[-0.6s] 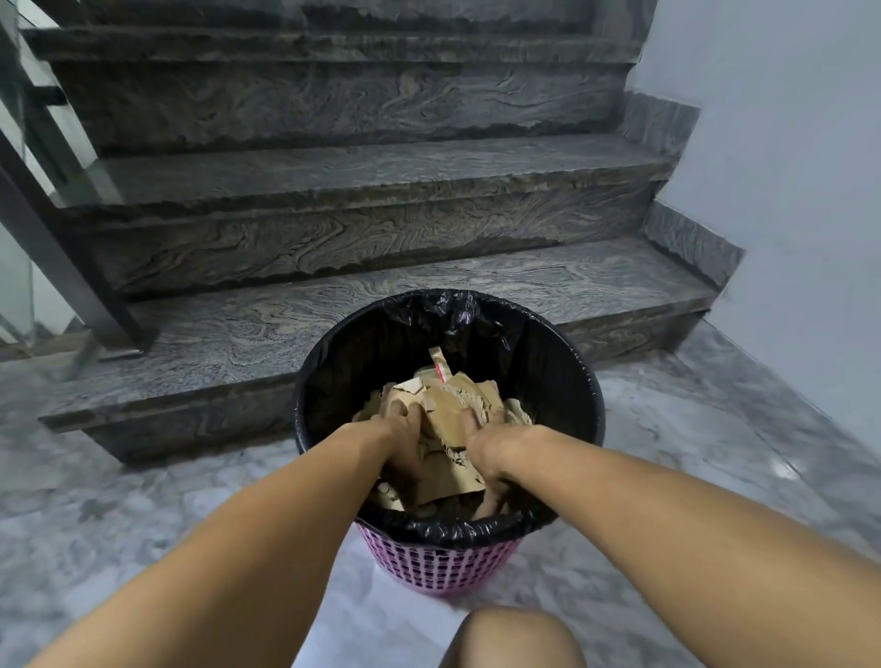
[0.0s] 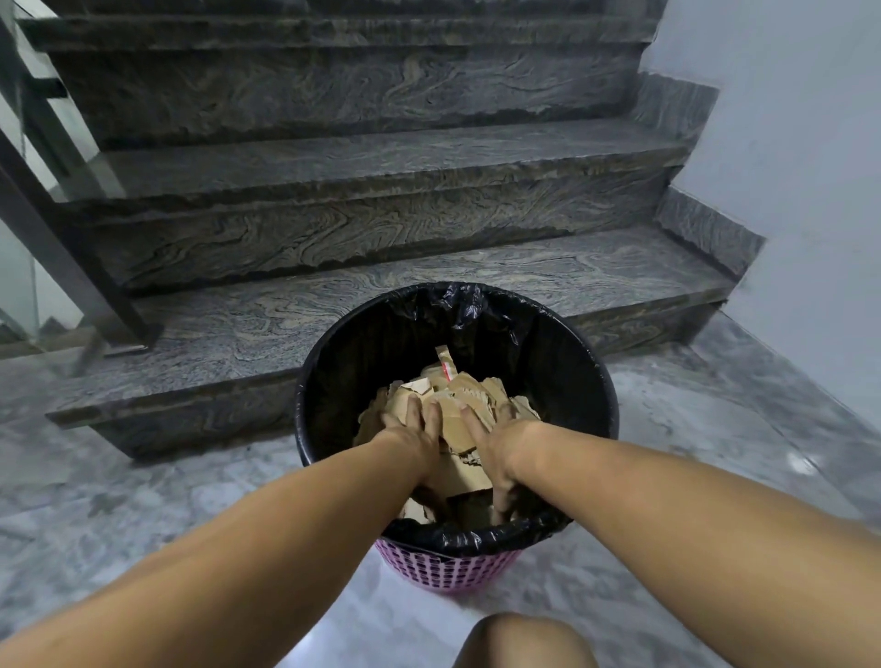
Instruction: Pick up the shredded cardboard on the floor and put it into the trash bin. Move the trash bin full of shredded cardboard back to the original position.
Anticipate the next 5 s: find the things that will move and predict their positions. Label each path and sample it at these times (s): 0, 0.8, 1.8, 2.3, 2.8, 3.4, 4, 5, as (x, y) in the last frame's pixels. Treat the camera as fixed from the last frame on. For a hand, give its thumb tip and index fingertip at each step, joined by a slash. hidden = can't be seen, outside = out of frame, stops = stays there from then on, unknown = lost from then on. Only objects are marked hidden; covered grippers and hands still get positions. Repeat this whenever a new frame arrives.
pink trash bin with black liner: (454, 431) (460, 429) (461, 418) (555, 273) hidden hidden hidden hidden
bunch of shredded brown cardboard: (449, 438) (456, 441) (467, 413) (538, 273) hidden hidden hidden hidden
left hand: (445, 502)/(430, 398) (440, 387)/(421, 316) (347, 332)/(319, 366) (400, 130)/(365, 214) unknown
right hand: (496, 507)/(463, 396) (559, 360)/(527, 343) (592, 382)/(612, 404) outside/(865, 343) unknown

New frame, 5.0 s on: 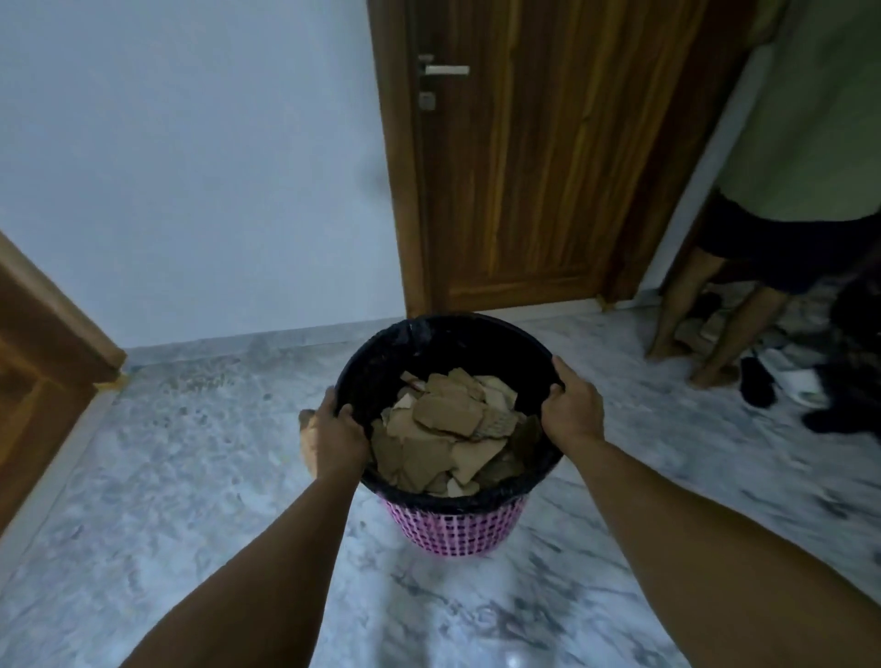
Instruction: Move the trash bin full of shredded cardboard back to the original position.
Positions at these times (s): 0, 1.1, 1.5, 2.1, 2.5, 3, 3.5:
pink trash bin with black liner: (452, 427) outside outside outside outside outside outside
bunch of shredded brown cardboard: (450, 432) outside outside outside outside outside outside
left hand: (341, 408)/(334, 388) (806, 362)/(800, 341) outside outside outside outside outside
right hand: (557, 385)/(558, 356) outside outside outside outside outside outside

